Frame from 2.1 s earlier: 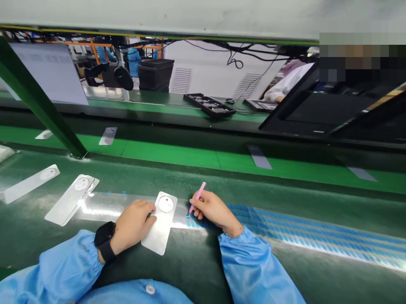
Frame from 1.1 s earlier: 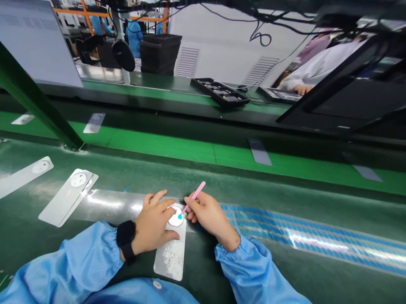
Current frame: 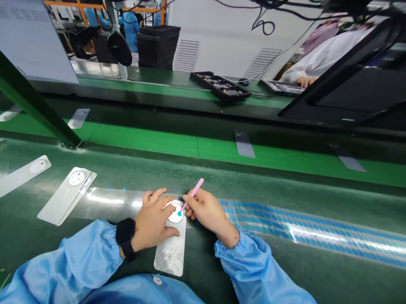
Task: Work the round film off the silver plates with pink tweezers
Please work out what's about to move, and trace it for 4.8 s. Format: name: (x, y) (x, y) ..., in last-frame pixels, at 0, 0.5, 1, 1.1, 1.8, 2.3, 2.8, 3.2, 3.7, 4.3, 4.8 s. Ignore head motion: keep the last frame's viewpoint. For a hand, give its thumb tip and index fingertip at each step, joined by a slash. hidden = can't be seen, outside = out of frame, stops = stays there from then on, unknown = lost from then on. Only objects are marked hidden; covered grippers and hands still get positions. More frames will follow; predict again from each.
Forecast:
pink tweezers: (192, 194) (192, 194) (192, 193) (193, 192) (194, 191) (200, 191) (201, 190) (200, 191) (207, 192) (206, 200) (206, 202)
silver phone back plate: (171, 239) (171, 239) (170, 238) (169, 237) (166, 235) (165, 234) (146, 168) (134, 126) stops
silver phone back plate: (244, 144) (244, 144) (244, 144) (244, 144) (244, 144) (244, 144) (244, 144) (215, 125) (218, 123) (166, 232) (171, 243)
left hand: (179, 235)/(176, 213) (179, 235)/(176, 216) (177, 233)/(178, 219) (176, 232)/(178, 218) (173, 230)/(178, 216) (171, 221)/(173, 209) unknown
right hand: (182, 196)/(185, 202) (182, 197)/(184, 202) (182, 197)/(184, 202) (183, 195)/(185, 200) (184, 193)/(186, 197) (189, 190)/(193, 195) (192, 187)/(192, 193) (192, 187)/(192, 194) (195, 190)/(198, 195) (194, 204)/(200, 208) (193, 206)/(201, 212)

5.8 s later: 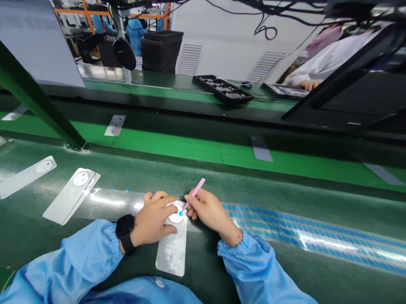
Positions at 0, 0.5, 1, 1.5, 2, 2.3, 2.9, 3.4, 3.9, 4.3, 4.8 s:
pink tweezers: (194, 193) (194, 194) (193, 194) (193, 195) (193, 194) (192, 194) (197, 193) (198, 192) (203, 193) stops
silver phone back plate: (172, 239) (172, 239) (172, 239) (172, 239) (171, 239) (171, 238) (170, 237) (167, 237) (168, 233) (155, 154) (143, 129)
silver phone back plate: (261, 149) (261, 149) (261, 149) (261, 149) (261, 149) (261, 149) (261, 149) (261, 149) (261, 149) (261, 149) (203, 130)
round blue film: (180, 214) (180, 214) (180, 214) (180, 214) (181, 214) (180, 214) hidden hidden (176, 212) (165, 139) hidden
left hand: (176, 232)/(176, 216) (176, 232)/(177, 216) (176, 232)/(177, 216) (176, 232)/(177, 215) (176, 231)/(178, 216) (175, 230)/(179, 220) (175, 228)/(179, 218) (174, 227)/(178, 217) (170, 223)/(173, 211) (160, 143)/(163, 138) (200, 144)/(195, 138)
right hand: (184, 196)/(187, 202) (184, 196)/(187, 203) (183, 196)/(186, 203) (183, 197)/(186, 202) (183, 197)/(185, 203) (183, 197)/(185, 202) (185, 192)/(189, 199) (186, 192)/(190, 198) (190, 191)/(195, 197) (196, 188)/(196, 195) (196, 188)/(195, 196)

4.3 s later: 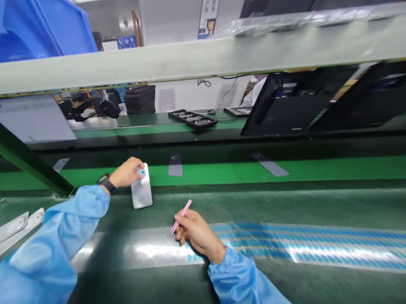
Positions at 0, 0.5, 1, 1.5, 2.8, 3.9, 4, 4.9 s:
pink tweezers: (181, 217) (181, 217) (203, 208) (188, 216) (172, 221) (171, 222) (171, 222) (174, 217)
silver phone back plate: (141, 186) (129, 165) stops
silver phone back plate: (176, 165) (172, 160) (160, 167) (134, 258) (145, 275) (143, 273) (144, 273) (146, 270)
round blue film: hidden hidden hidden hidden (158, 243) (159, 245) (159, 243) (156, 227)
left hand: (139, 176)/(142, 172) (179, 170)/(174, 165) (152, 163)/(152, 156) (128, 253)/(135, 239) (161, 270)/(158, 246) (160, 270)/(158, 248) (160, 270)/(159, 248) (157, 265)/(161, 249)
right hand: (171, 214)/(176, 222) (171, 214)/(175, 223) (189, 210)/(194, 215) (175, 218)/(180, 222) (160, 222)/(165, 230) (163, 225)/(165, 231) (163, 225)/(164, 231) (163, 219)/(167, 224)

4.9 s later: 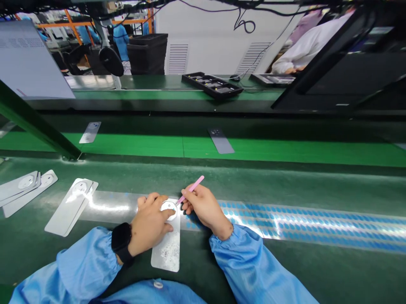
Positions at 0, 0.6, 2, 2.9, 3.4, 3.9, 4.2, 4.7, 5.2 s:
pink tweezers: (191, 189) (196, 188) (205, 196) (255, 206) (231, 203) (186, 189) (183, 190) (173, 187) (173, 187)
silver phone back plate: (167, 236) (163, 210) (78, 134) stops
silver phone back plate: (69, 207) (69, 207) (69, 207) (78, 212) (53, 215) (82, 207) (69, 208) (136, 232) (135, 238)
silver phone back plate: (82, 206) (82, 206) (82, 206) (81, 216) (63, 214) (94, 204) (75, 206) stops
round blue film: (171, 197) (169, 188) hidden hidden hidden hidden hidden hidden hidden
left hand: (171, 228)/(175, 216) (166, 193)/(168, 181) unknown
right hand: (179, 190)/(183, 195) (187, 186)/(189, 193) (194, 196)/(199, 201) (239, 206)/(245, 214) (216, 205)/(221, 211) (176, 189)/(178, 193) (173, 191)/(175, 195) (165, 190)/(168, 193) (161, 188)/(166, 195)

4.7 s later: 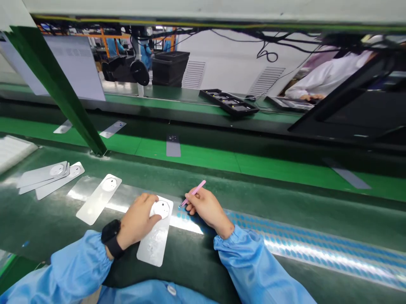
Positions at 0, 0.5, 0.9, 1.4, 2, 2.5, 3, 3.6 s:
pink tweezers: (193, 193) (194, 193) (184, 199) (181, 200) (180, 201) (180, 200) (184, 198) (187, 197)
silver phone back plate: (155, 231) (153, 236) (154, 236) (155, 240) stops
round blue film: hidden (178, 209) (167, 216) stops
left hand: (156, 215)/(159, 203) (166, 221)/(168, 207) (164, 223)/(162, 208) (166, 231)/(161, 211) (165, 231)/(161, 213) (167, 227)/(164, 224) (165, 227)/(165, 222) (162, 225)/(162, 209)
right hand: (184, 195)/(187, 199) (182, 192)/(186, 200) (174, 198)/(177, 206) (171, 200)/(173, 206) (171, 201)/(173, 207) (171, 202)/(172, 207) (174, 196)/(177, 204) (178, 194)/(180, 202)

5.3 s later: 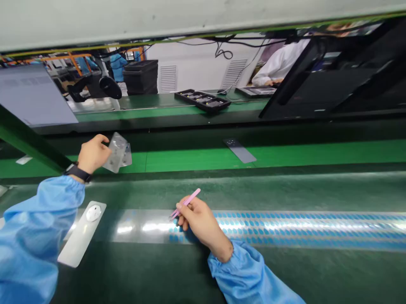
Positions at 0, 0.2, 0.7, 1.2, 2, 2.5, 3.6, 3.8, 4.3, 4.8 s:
pink tweezers: (185, 203) (185, 212) (183, 210) (181, 212) (169, 210) (169, 211) (171, 208) (172, 207) (180, 204) (217, 199)
silver phone back plate: (115, 153) (137, 210) (137, 250) (151, 253) (152, 264) (152, 264) (151, 263) (153, 263) (150, 262) (142, 132)
round blue film: hidden hidden hidden (168, 234) (157, 234) (157, 232) hidden hidden (157, 229) hidden
left hand: (107, 150)/(107, 144) (127, 201)/(128, 195) (128, 241)/(121, 239) (153, 257)/(154, 228) (157, 261)/(154, 235) (156, 259)/(156, 236) (155, 255)/(159, 239) (155, 254)/(159, 239) (151, 241)/(156, 224) (150, 142)/(148, 138)
right hand: (173, 204)/(177, 208) (175, 213)/(179, 216) (173, 213)/(177, 217) (168, 213)/(176, 220) (159, 214)/(163, 222) (160, 215)/(163, 220) (161, 209)/(165, 214) (161, 209)/(165, 212) (170, 201)/(175, 207) (210, 197)/(209, 203)

